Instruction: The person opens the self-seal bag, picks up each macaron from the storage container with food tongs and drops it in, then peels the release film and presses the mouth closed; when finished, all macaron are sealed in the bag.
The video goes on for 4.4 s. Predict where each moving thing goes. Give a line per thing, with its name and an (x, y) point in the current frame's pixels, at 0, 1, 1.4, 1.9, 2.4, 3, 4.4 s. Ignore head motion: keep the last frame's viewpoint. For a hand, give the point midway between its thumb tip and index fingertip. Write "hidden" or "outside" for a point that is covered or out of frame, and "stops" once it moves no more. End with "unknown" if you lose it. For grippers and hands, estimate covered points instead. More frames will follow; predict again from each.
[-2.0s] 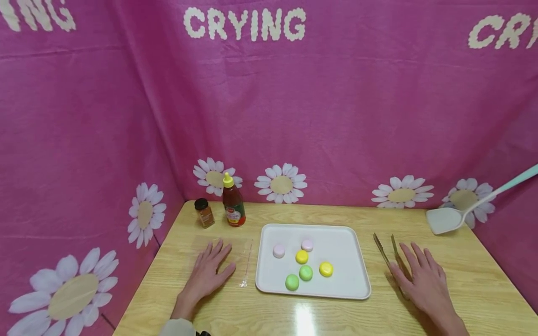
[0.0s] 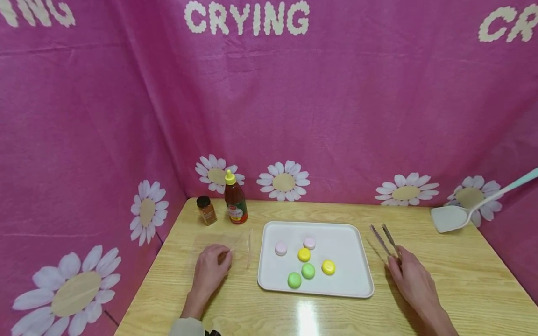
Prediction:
metal food tongs: (387, 245) (363, 255) (360, 257) (355, 265) (354, 273) (355, 270) (353, 273)
right hand: (391, 250) (367, 257) (364, 260) (359, 268) (358, 276) stops

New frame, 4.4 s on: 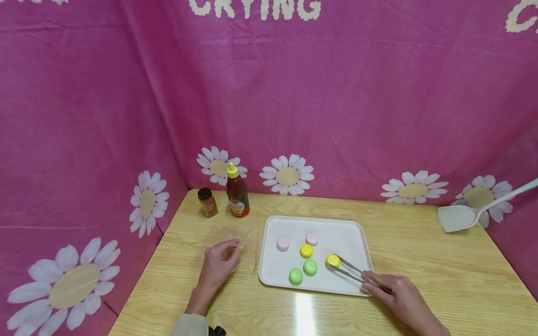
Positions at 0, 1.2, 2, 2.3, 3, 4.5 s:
metal food tongs: (356, 273) (362, 264) (334, 252) (318, 250) (283, 256) (255, 262)
yellow macaron: (333, 260) (337, 251) (309, 241) (294, 240) (260, 252) (234, 260)
right hand: (361, 274) (368, 265) (341, 253) (327, 251) (293, 257) (266, 259)

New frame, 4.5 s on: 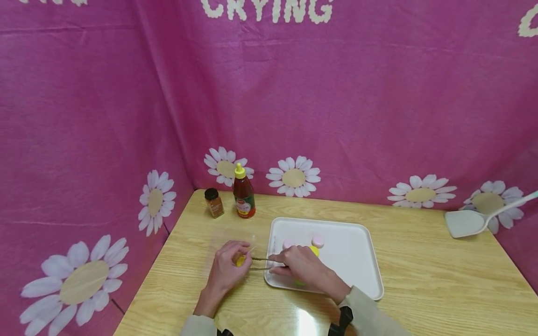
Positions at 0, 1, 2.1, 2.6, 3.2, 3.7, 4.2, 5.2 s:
metal food tongs: (261, 263) (261, 259) (257, 259) (249, 256) (245, 253) (250, 254) (275, 249) (329, 239)
left hand: (254, 251) (256, 248) (255, 247) (255, 246) (249, 239) stops
right hand: (272, 261) (271, 258) (265, 259) (255, 257) (255, 256) (258, 251) (284, 247) (335, 241)

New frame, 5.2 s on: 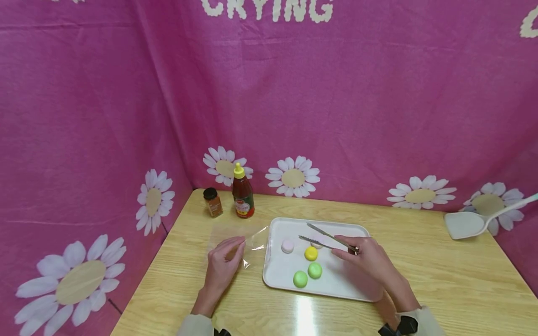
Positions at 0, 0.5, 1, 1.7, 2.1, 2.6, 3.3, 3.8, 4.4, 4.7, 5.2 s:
metal food tongs: (328, 240) (343, 241) (340, 249) (339, 249) (339, 249) (338, 249) (341, 245) (333, 247) (316, 253) (297, 256) (273, 253)
pink macaron: (316, 243) (316, 243) (316, 243) (318, 241) (318, 241) (318, 241) (321, 236) (311, 237) (294, 243) (276, 250) (253, 251)
right hand: (334, 241) (349, 244) (346, 249) (344, 250) (345, 250) (345, 249) (348, 245) (341, 247) (324, 253) (306, 256) (284, 254)

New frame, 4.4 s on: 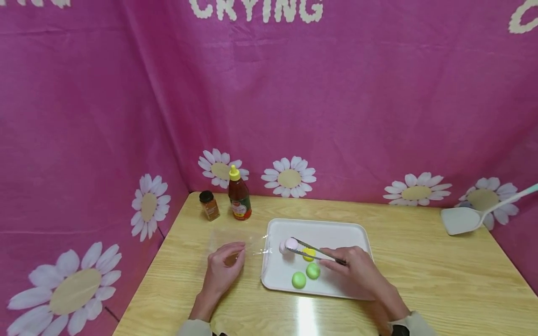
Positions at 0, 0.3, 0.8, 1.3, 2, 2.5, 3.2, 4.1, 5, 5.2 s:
metal food tongs: (314, 253) (294, 257) (270, 255) (262, 253) (254, 250) (248, 248) (243, 246) (249, 248) (281, 246) (292, 244)
pink macaron: (291, 244) (272, 251) (250, 253) (246, 252) (233, 246) (224, 243) stops
right hand: (321, 253) (304, 257) (281, 255) (271, 252) (261, 249) (250, 246) (247, 243) (256, 246) (291, 247) (302, 248)

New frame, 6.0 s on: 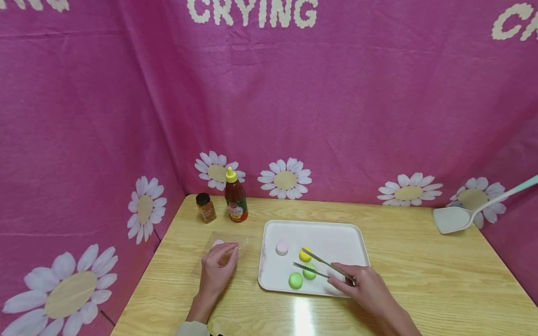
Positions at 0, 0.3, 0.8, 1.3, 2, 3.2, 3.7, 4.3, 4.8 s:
metal food tongs: (323, 268) (330, 273) (331, 277) (330, 277) (331, 278) (331, 275) (336, 270) (316, 259) (297, 259)
green macaron: (309, 272) (309, 272) (310, 269) (309, 269) (310, 270) (310, 267) (314, 259) (293, 248) (275, 252)
right hand: (330, 267) (335, 273) (336, 275) (338, 277) (338, 277) (339, 277) (342, 271) (323, 258) (305, 259)

